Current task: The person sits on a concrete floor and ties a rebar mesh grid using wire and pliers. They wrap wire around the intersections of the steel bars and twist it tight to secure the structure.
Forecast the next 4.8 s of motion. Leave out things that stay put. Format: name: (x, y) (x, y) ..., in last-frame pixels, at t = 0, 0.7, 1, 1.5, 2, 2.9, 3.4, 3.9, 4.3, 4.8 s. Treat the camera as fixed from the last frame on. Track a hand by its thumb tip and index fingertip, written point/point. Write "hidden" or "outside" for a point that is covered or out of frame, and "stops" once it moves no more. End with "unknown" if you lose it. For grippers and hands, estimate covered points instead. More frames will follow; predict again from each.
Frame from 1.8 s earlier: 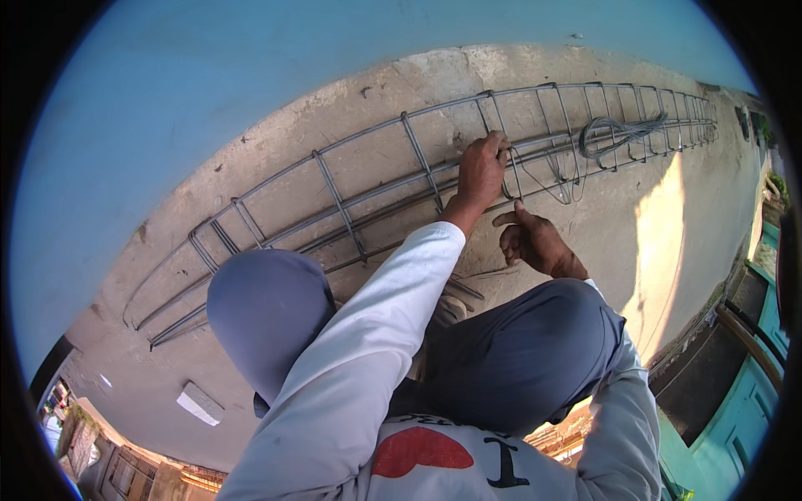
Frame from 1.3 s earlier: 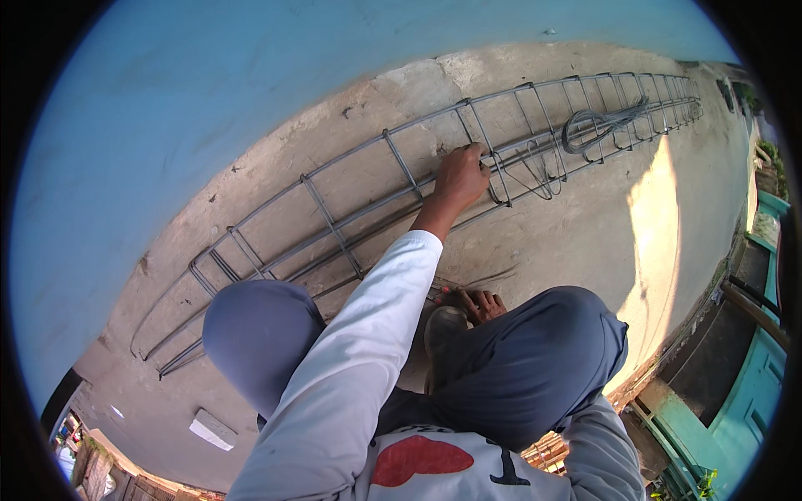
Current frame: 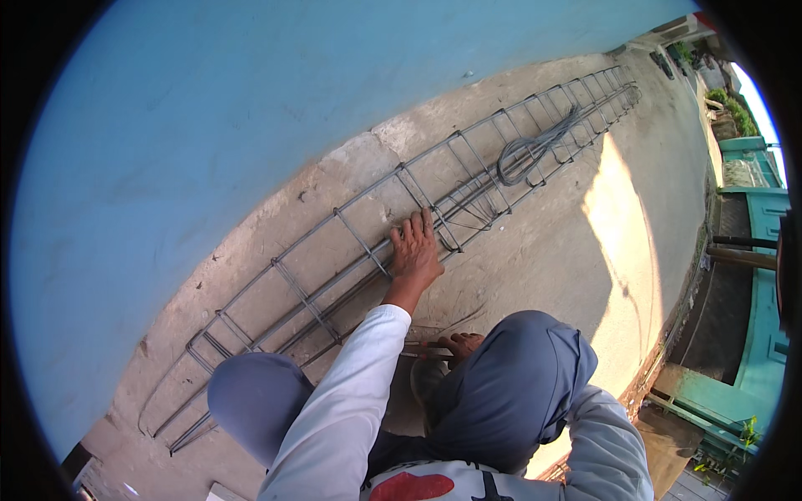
pliers with red and black handles: (436, 347) (512, 209) (463, 171) (445, 174) (437, 191) (455, 208) (459, 208) (470, 198) (468, 214) (469, 208)
left hand: (433, 265)/(422, 208) (435, 260)/(426, 208) (436, 260)/(425, 207) (439, 260)/(427, 206) (433, 247)/(429, 208) (434, 244)/(428, 207) (488, 225)/(444, 185) (481, 211)/(482, 189) (468, 220)/(446, 185) (103, 69)/(184, 49)
right hand: (450, 347)/(444, 337) (551, 235)/(536, 203) (517, 177)/(493, 166) (501, 161)/(473, 166) (501, 165)/(472, 175) (505, 205)/(511, 203) (495, 198)/(507, 205) (513, 196)/(507, 176) (505, 221)/(521, 222) (477, 215)/(496, 225)

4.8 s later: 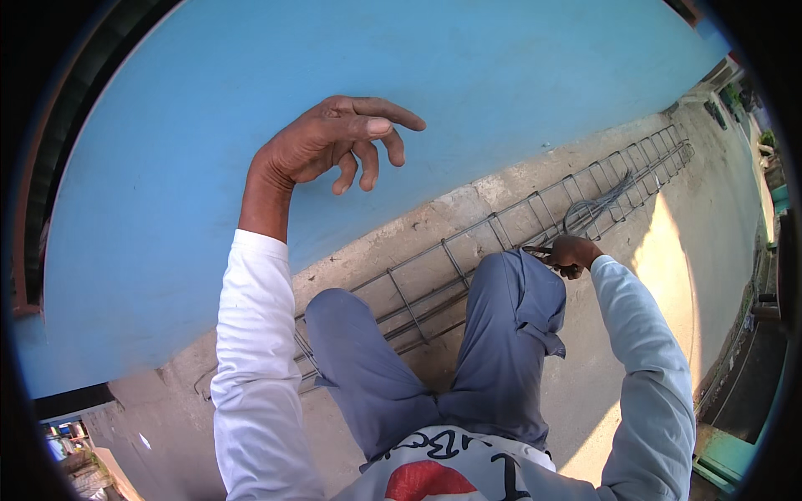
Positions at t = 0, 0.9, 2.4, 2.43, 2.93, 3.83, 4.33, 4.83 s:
left hand: (400, 132)/(416, 129) (393, 158)/(415, 135) (397, 161)/(422, 116) (396, 162)/(422, 116) (393, 166)/(422, 113) (390, 159)/(414, 113) (385, 156)/(408, 112) (397, 157)/(418, 112)
right hand: (546, 261)/(559, 270) (542, 258)/(543, 250) (545, 245)/(539, 233) (547, 248)/(539, 236) (551, 252)/(541, 242) (552, 254)/(555, 269) (549, 256)/(550, 243) (549, 252)/(555, 254)

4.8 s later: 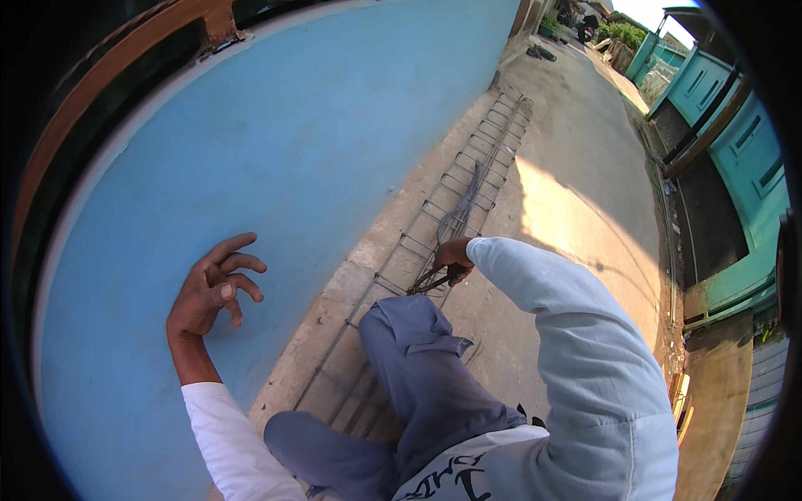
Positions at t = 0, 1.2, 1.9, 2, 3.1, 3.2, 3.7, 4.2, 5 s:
left hand: (240, 290)/(251, 237) (362, 285)/(354, 267) (430, 282)/(424, 277) (427, 288)/(422, 276) (424, 286)/(428, 285) (423, 285)/(428, 284) (416, 297)/(424, 296) (418, 292)/(425, 283) (422, 289)/(431, 284)
right hand: (435, 274)/(443, 272) (445, 264)/(439, 259) (430, 284)/(434, 273) (427, 284)/(437, 277) (454, 281)/(448, 261) (458, 281)/(447, 258) (446, 281)/(461, 276) (440, 277)/(443, 263) (452, 280)/(462, 286)

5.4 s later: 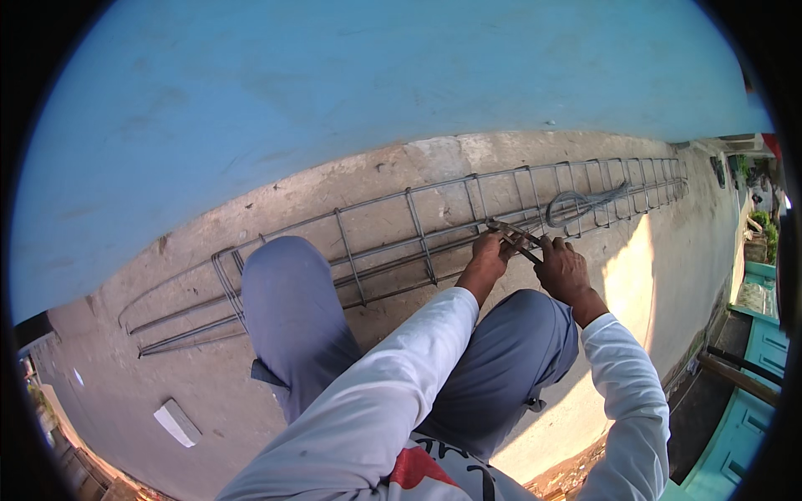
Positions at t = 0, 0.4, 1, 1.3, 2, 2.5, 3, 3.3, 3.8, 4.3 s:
pliers with red and black handles: (519, 239) (519, 237) (518, 248) (524, 270) (464, 226) (425, 227) stops
thin length of tie wire: (514, 250) (507, 254) (486, 240) (512, 237) (424, 221) (368, 224) (279, 250) (303, 236) (267, 173) (231, 237)
left hand: (500, 227)/(506, 228) (490, 233)/(498, 236) (481, 217)/(481, 230) (505, 230)/(497, 231) (430, 199)/(445, 209) (352, 195)/(372, 203) (304, 271)/(315, 267) (306, 260)/(329, 281) (250, 272)/(246, 287) (228, 238)/(223, 234)
right hand: (536, 266)/(545, 243) (533, 237)/(539, 256) (539, 261)/(531, 268) (543, 306)/(530, 295) (476, 235)/(470, 218) (358, 175)/(353, 188) (233, 205)/(240, 226) (261, 162)/(261, 184) (247, 162)/(248, 178) (226, 235)/(229, 246)

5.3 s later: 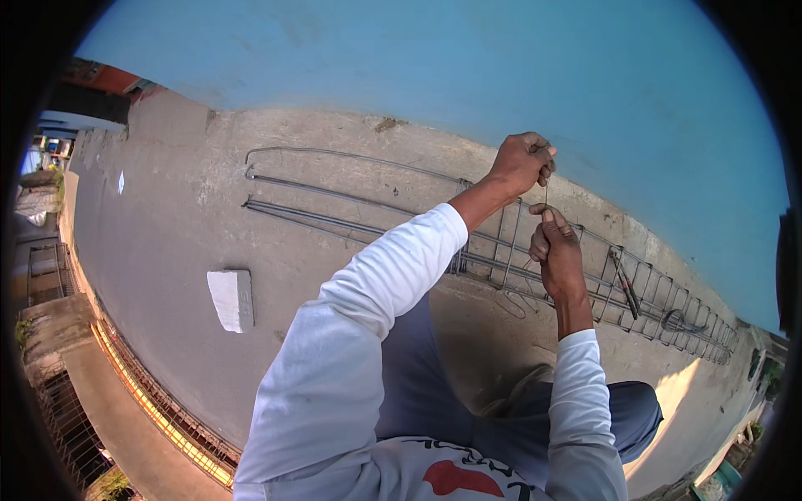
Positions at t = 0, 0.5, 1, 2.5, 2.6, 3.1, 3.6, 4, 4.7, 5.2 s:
thin length of tie wire: (546, 203) (515, 290) (504, 298) (491, 284) (490, 285) (490, 284) (498, 287) (492, 283) (497, 286) (526, 262)
left hand: (557, 152)/(553, 159) (456, 195)/(438, 197) (469, 217)/(460, 224) (523, 208)/(517, 202) stops
right hand: (549, 211)/(534, 211) (509, 296)/(501, 296) (500, 303)/(492, 303) (487, 284)/(482, 284) (488, 284)/(483, 284) (490, 285)/(484, 287) (495, 287)/(490, 289) (490, 287)/(485, 289) (494, 287)/(492, 288) (526, 273)/(521, 268)

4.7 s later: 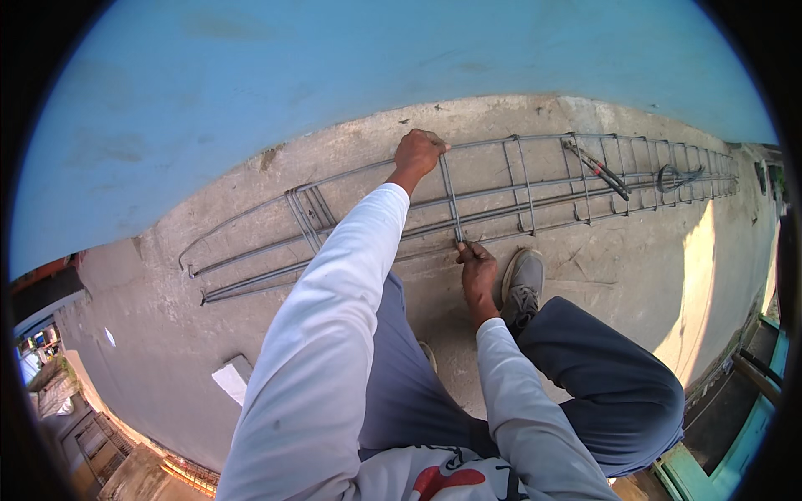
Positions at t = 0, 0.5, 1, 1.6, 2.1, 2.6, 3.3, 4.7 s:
thin length of tie wire: (464, 240) (477, 202) (458, 161) (444, 156) (441, 156) (442, 155) (437, 159) (440, 167)
left hand: (450, 148)/(442, 147) (447, 148)/(440, 148) (449, 150)/(441, 150) (445, 150)/(432, 146) (444, 149)/(435, 144) (442, 133)/(439, 142) (429, 156)/(432, 157) (439, 165)/(439, 160)
right hand: (460, 245)/(460, 245) (483, 214)/(475, 211) (463, 168)/(453, 166) (446, 155)/(442, 160) (436, 156)/(438, 162) (436, 156)/(445, 163) (435, 158)/(443, 165) (440, 164)/(448, 168)

